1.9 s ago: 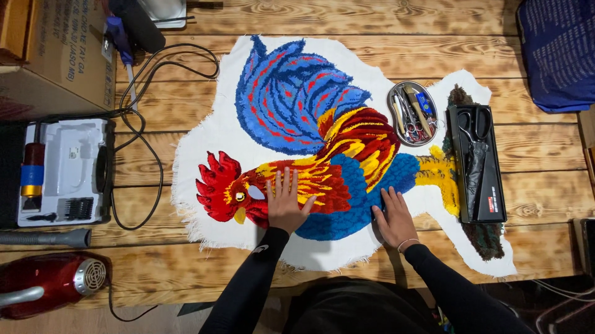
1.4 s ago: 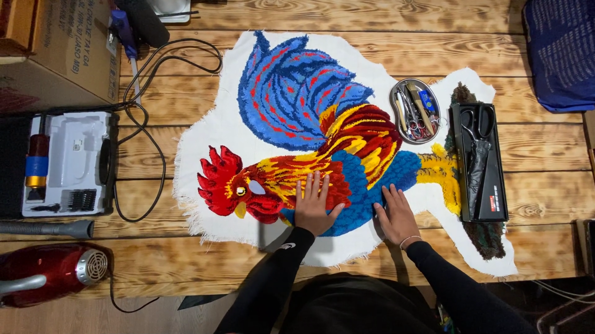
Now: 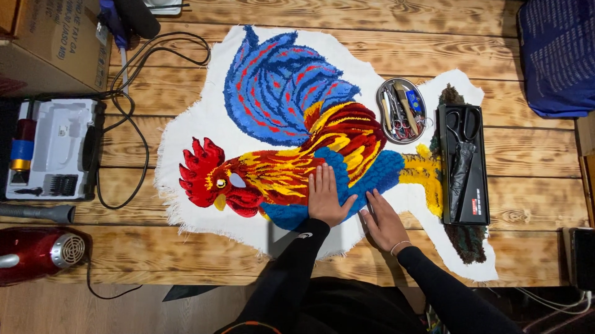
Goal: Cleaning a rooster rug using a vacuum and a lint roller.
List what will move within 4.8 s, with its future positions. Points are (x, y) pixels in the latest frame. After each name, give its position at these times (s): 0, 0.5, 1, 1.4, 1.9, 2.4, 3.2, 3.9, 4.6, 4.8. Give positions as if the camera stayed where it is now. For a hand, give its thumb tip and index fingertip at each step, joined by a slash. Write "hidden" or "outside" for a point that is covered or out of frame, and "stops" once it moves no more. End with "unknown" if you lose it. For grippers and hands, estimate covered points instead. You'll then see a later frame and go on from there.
left hand: (354, 195)/(329, 166) (325, 176)/(301, 156) (388, 200)/(379, 173) (288, 184)/(271, 165) (295, 190)/(279, 169) (295, 190)/(278, 169) (299, 189)/(280, 167) (341, 164)/(326, 144) (348, 190)/(348, 192) (375, 190)/(382, 209)
right hand: (364, 212)/(370, 193) (381, 212)/(383, 193) (395, 200)/(391, 192) (338, 188)/(343, 166) (336, 186)/(338, 158) (317, 198)/(315, 169) (360, 171)/(367, 146) (342, 155)/(319, 142) (375, 182)/(357, 174) (422, 210)/(399, 218)

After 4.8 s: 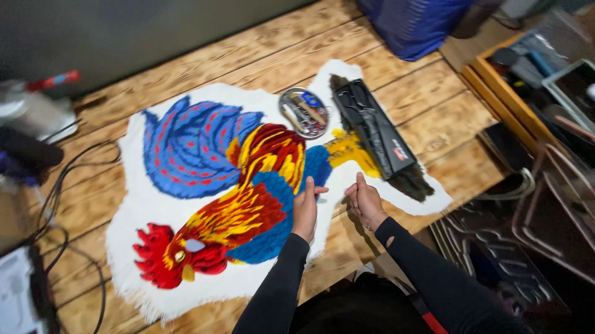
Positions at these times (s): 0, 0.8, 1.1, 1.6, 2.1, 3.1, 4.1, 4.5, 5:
white lint roller roll: hidden outside outside outside outside (230, 238) (256, 208) (238, 207) (282, 189)
left hand: (309, 180)/(326, 192) (567, 185)/(563, 177) outside/(590, 157) (546, 136)/(539, 140) (512, 144)/(508, 146) (230, 257)/(231, 252) (236, 249)/(260, 220) (227, 252)/(241, 224) (272, 227)/(291, 203)
right hand: (358, 175)/(346, 192) outside outside outside outside (223, 193)/(232, 213) (225, 175)/(252, 196) (213, 170)/(235, 194) (247, 167)/(277, 181)

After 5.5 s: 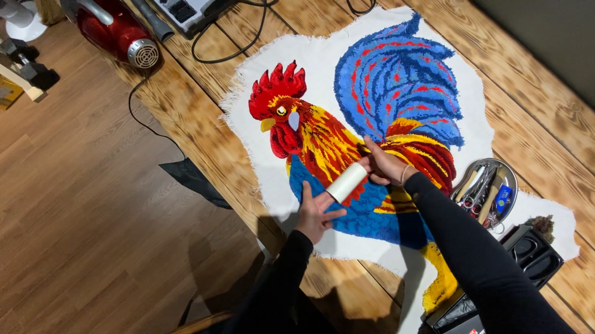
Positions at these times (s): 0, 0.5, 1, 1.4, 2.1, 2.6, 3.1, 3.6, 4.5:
white lint roller roll: (347, 183) (342, 159) (385, 200) (372, 194) (349, 171) (337, 140) (382, 181) (345, 141) (287, 110)
left hand: (303, 182)/(333, 188) (298, 165)/(325, 167) (343, 197)/(374, 209) (326, 187)/(346, 203) (255, 171)/(275, 179) (285, 164)/(281, 166) (298, 177)/(284, 144) (285, 170)/(275, 135) (261, 130)/(241, 95)
right hand: (368, 136)/(356, 171) (376, 119)/(356, 153) (404, 158)/(398, 193) (359, 209)/(387, 165) (340, 194)/(367, 155) (325, 164)/(355, 125) (372, 204)/(397, 160) (335, 164)/(359, 121) (278, 132)/(302, 93)

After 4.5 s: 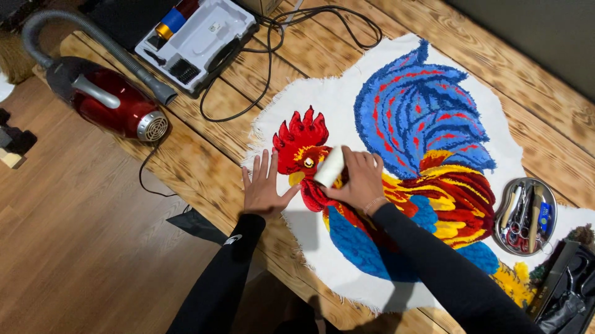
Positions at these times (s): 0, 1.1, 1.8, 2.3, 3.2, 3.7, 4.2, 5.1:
white lint roller roll: (330, 167) (323, 106) (289, 124) (323, 196) (344, 156) (383, 250) (368, 250) (451, 256)
left hand: (300, 187)/(272, 151) (278, 176)/(269, 152) (277, 175)/(267, 149) (274, 178)/(267, 152) (282, 180)/(274, 153) (319, 201)/(309, 169) (323, 199)/(317, 169) (338, 203)/(332, 176)
right hand: (323, 191)/(344, 147) (303, 115)/(342, 104) (272, 138)/(312, 111) (313, 223)/(335, 173) (331, 177)/(367, 144) (375, 275)/(400, 230) (362, 277)/(382, 228) (449, 286)/(460, 231)

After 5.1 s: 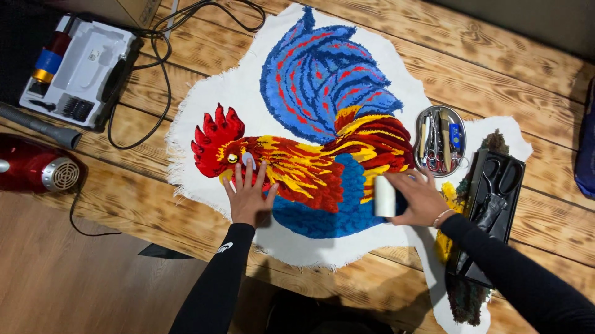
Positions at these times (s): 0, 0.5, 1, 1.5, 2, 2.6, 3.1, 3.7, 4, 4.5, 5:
white lint roller roll: (385, 197) (352, 183) (329, 175) (398, 134) (376, 129) (344, 127) (423, 109) (387, 144) (372, 156) (368, 160) (336, 163)
left hand: (276, 185)/(264, 162) (297, 186)/(285, 159) (298, 186)/(287, 161) (296, 187)/(284, 161) (297, 189)/(284, 162) (296, 193)/(285, 163) (298, 191)/(287, 164) (319, 191)/(304, 164) (316, 197)/(301, 169) (311, 201)/(295, 174) (310, 202)/(294, 174)
right hand: (391, 223)/(385, 172) (361, 206)/(346, 160) (341, 196)/(320, 153) (413, 159)/(392, 114) (391, 151)/(367, 108) (359, 151)/(335, 107) (442, 120)/(406, 102) (410, 149)/(377, 130) (374, 180)/(366, 133) (378, 187)/(373, 137) (335, 188)/(326, 143)

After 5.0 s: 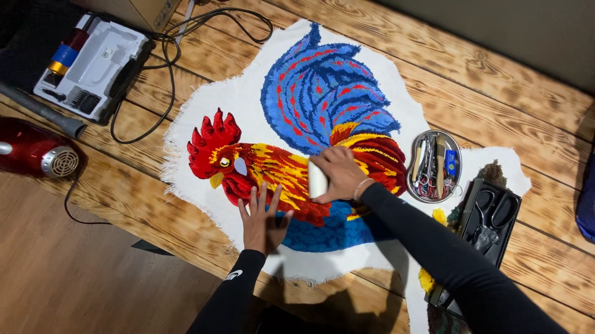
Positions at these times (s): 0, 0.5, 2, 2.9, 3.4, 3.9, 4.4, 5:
white lint roller roll: (318, 177) (325, 165) (380, 227) (426, 237) (446, 248) (450, 250) (438, 242) (432, 241)
left hand: (290, 214)/(277, 184) (292, 215)/(278, 184) (316, 226)/(307, 197) (367, 242)/(374, 213) (382, 238)/(375, 214) (416, 259)/(436, 234) (405, 249)/(409, 213) (343, 226)/(341, 196)
right hand: (314, 202)/(310, 157) (324, 190)/(321, 143) (374, 251)/(381, 204) (415, 260)/(434, 215) (434, 272)/(455, 226) (441, 276)/(458, 229) (425, 264)/(446, 218) (424, 267)/(438, 214)

